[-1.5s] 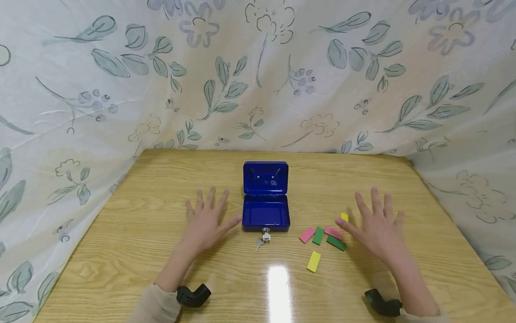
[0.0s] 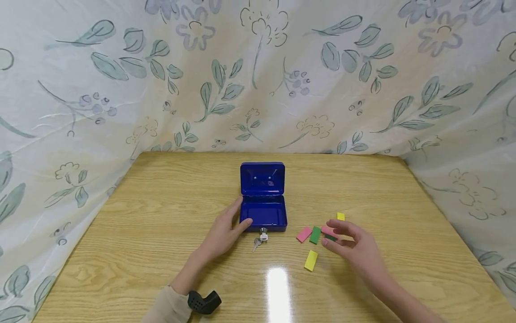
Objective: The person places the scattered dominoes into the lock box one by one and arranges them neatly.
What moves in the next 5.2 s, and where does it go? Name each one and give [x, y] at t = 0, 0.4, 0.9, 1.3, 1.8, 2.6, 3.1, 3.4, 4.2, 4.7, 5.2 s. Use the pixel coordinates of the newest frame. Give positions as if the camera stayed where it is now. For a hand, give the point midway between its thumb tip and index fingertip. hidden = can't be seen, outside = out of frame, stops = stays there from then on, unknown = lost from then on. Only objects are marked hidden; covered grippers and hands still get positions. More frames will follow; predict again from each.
yellow domino: [310, 261] [310, 261] [310, 261] [310, 260] [308, 256] [307, 257] [306, 256] [306, 254] [305, 251] [303, 241] [298, 229]
right hand: [327, 232] [321, 241] [318, 255] [314, 258] [309, 256] [310, 259] [309, 257] [308, 255] [308, 253] [306, 244] [300, 232]

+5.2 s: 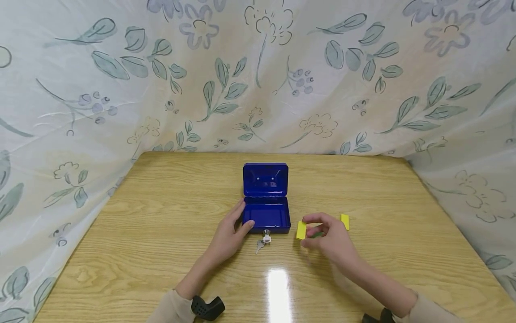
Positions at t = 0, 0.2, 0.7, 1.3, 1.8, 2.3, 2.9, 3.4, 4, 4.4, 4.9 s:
yellow domino: [302, 231] [299, 225] [288, 212] [279, 210] [260, 209] [251, 212] stops
right hand: [304, 233] [302, 229] [290, 215] [281, 211] [262, 211] [254, 213] [253, 214] [253, 213] [253, 211] [256, 207] [265, 207]

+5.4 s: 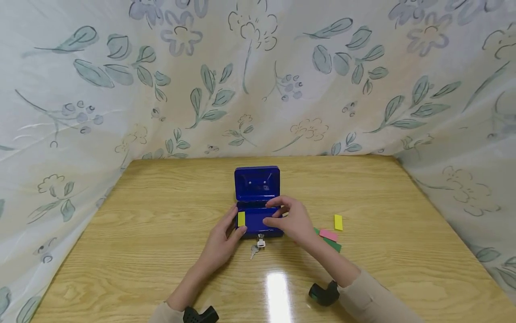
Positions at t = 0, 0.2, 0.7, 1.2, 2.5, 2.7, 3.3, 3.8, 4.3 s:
right hand: [266, 214] [271, 214] [277, 213] [282, 212] [339, 215] [344, 214] [347, 215] [347, 218] [343, 222]

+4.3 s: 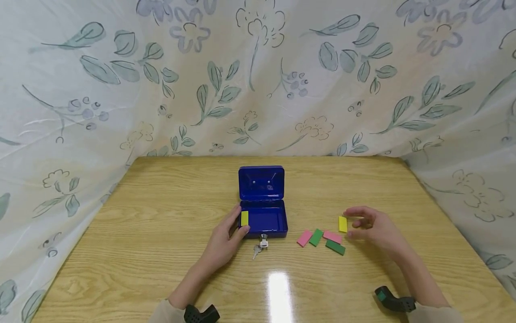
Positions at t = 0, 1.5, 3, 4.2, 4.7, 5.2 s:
yellow domino: [343, 224] [342, 225] [343, 221] [344, 220] [337, 216] [319, 218]
right hand: [348, 223] [346, 224] [348, 221] [347, 220] [341, 217] [322, 218]

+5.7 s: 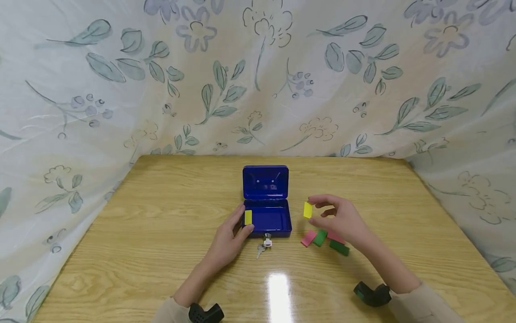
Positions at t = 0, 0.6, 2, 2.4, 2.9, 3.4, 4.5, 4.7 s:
yellow domino: [308, 210] [292, 208] [271, 212] [262, 214] [259, 216] stops
right hand: [310, 211] [294, 208] [274, 213] [265, 214] stops

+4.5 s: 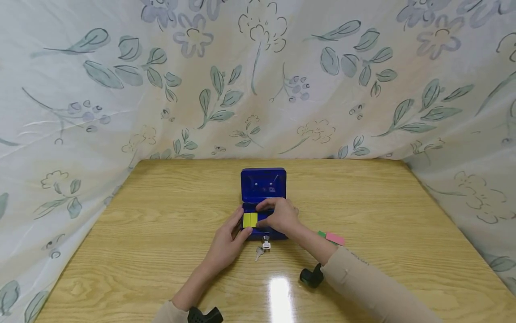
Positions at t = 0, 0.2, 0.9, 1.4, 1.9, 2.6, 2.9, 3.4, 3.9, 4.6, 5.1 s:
right hand: [258, 218] [258, 218] [264, 215] [274, 215] [283, 217] [296, 219] [303, 220] [311, 219] [325, 223] [348, 236] [347, 246]

